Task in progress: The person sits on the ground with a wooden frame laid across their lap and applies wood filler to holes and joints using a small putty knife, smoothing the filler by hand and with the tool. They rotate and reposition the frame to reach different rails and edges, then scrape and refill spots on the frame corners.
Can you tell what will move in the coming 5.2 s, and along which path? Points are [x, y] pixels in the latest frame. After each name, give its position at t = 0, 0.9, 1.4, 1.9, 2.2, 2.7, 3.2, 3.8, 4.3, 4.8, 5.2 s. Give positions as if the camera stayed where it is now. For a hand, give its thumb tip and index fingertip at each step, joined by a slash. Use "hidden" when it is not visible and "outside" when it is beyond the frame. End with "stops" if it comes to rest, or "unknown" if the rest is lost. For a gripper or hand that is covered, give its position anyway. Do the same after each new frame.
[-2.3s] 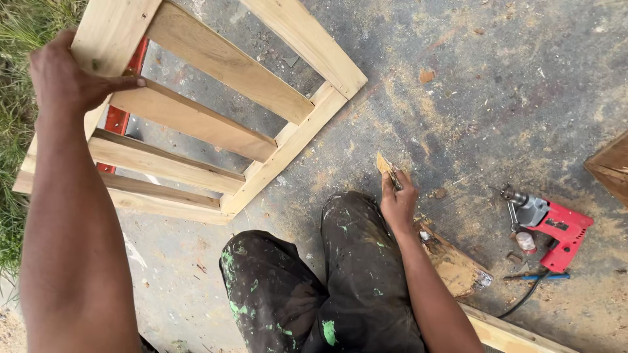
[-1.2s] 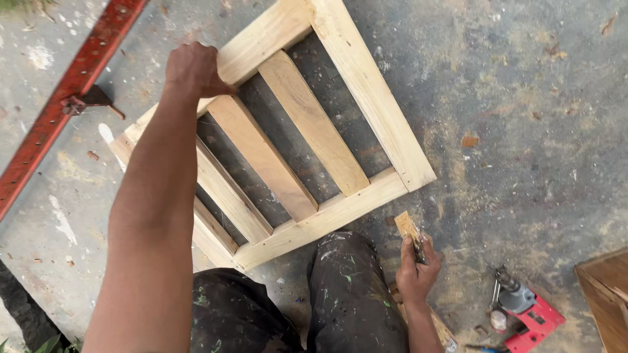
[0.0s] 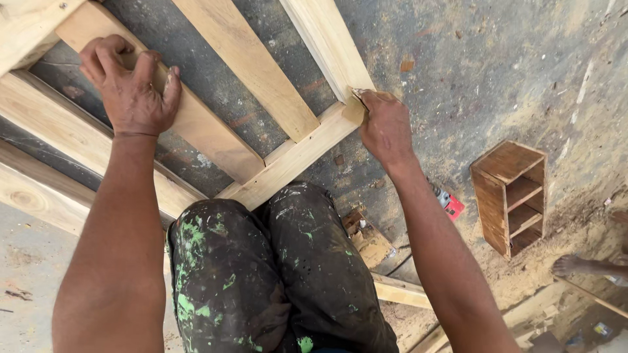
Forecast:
slatted wooden frame: [167, 88] [166, 100] [150, 96] [135, 93] [159, 92] [176, 95] [188, 101] [203, 102] [208, 103] [216, 105] [212, 99]
small filler-coated putty knife: [357, 101] [358, 122] [395, 250] [353, 259] [386, 250] [333, 151] [328, 146] [330, 142] [329, 127] [336, 132] [331, 102]
left hand: [172, 69]/[158, 61] [163, 48]/[129, 25] unknown
right hand: [371, 109]/[360, 95] [368, 147]/[358, 140] [397, 252]/[392, 243] [356, 271]/[355, 255] [385, 249]/[384, 245] [342, 163]/[325, 151] [339, 161]/[323, 146] [347, 154]/[324, 144] [358, 109]/[335, 121] [348, 136]/[330, 130] [350, 100]/[337, 109]

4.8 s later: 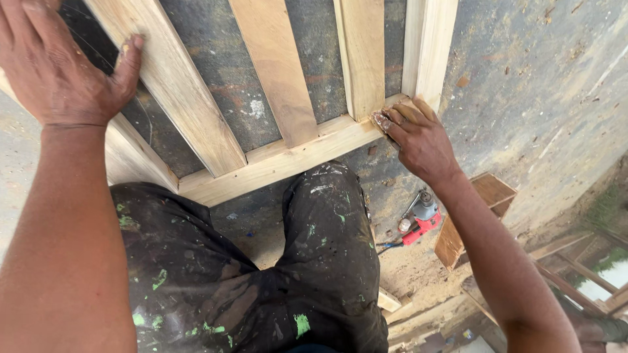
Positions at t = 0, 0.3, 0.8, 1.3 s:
small filler-coated putty knife: [385, 122] [396, 91] [380, 102] [372, 120]
left hand: [111, 57]/[59, 21] [115, 52]/[65, 16] [120, 56]/[56, 2] [119, 53]/[66, 18]
right hand: [396, 129]/[378, 118] [418, 97]/[397, 100] [401, 107]/[379, 104] [391, 121]/[369, 113]

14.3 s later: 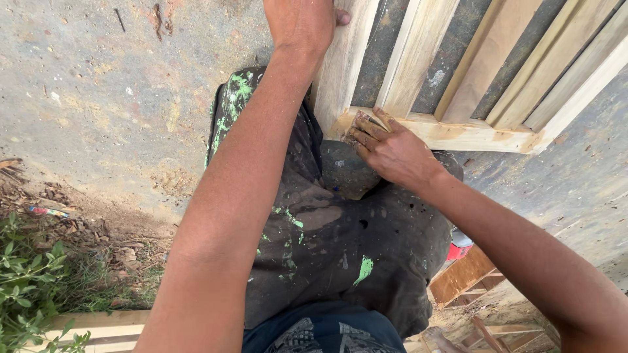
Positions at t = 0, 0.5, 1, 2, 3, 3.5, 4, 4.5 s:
slatted wooden frame: [491, 44] [490, 48] [489, 53] [509, 21] [513, 3] [510, 3] [513, 4] [506, 12]
small filler-coated putty knife: [360, 126] [368, 136] [344, 136] [341, 129] outside outside outside outside
right hand: [370, 155]/[358, 142] [374, 157]/[358, 145] [348, 159]/[341, 134] [350, 156]/[341, 142] outside outside outside outside

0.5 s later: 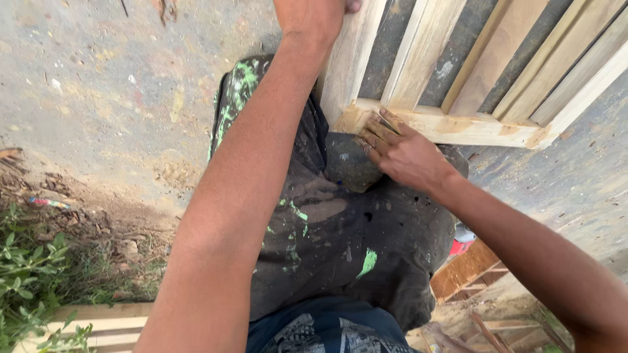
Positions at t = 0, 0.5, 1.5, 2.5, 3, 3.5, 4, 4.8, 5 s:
slatted wooden frame: [500, 39] [500, 43] [521, 10] outside outside outside [518, 1] [513, 11] outside
small filler-coated putty knife: [373, 128] [349, 128] [346, 121] outside outside outside outside outside outside
right hand: [379, 150]/[363, 137] [352, 152]/[345, 126] [355, 149]/[345, 134] outside outside outside outside outside outside

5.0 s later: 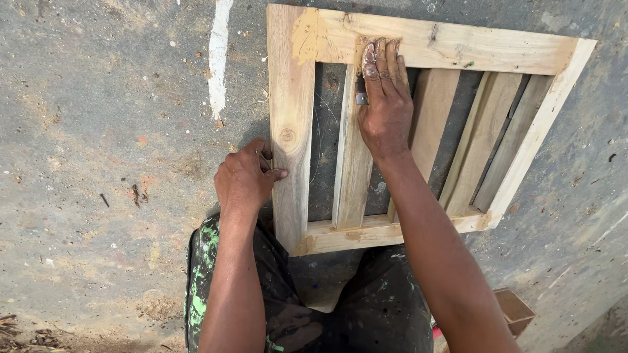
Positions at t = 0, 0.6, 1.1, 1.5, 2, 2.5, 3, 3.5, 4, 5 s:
slatted wooden frame: [427, 135] [422, 144] [420, 147] [422, 135] [411, 131] [386, 124] [363, 123] [368, 118] [382, 127] [390, 132]
small filler-coated putty knife: [373, 65] [426, 36] [419, 108] [412, 166] [451, 258] [503, 197] [482, 191] [476, 185] [499, 200] [497, 223]
left hand: [286, 178]/[266, 164] [287, 175]/[268, 159] [286, 173]/[267, 159] [277, 168]/[259, 151] [292, 226]/[279, 206] [318, 151]/[302, 133] [293, 156]/[274, 146] [297, 156]/[276, 145] [301, 154]/[284, 141] [309, 158]/[292, 145]
right hand: [374, 88]/[371, 50] [427, 53]/[424, 30] [409, 115]/[400, 103] [421, 171]/[414, 155] [461, 269]/[461, 249] [500, 202]/[508, 194] [476, 199]/[488, 184] [466, 198]/[479, 180] [503, 208]/[497, 205] [509, 222]/[499, 206]

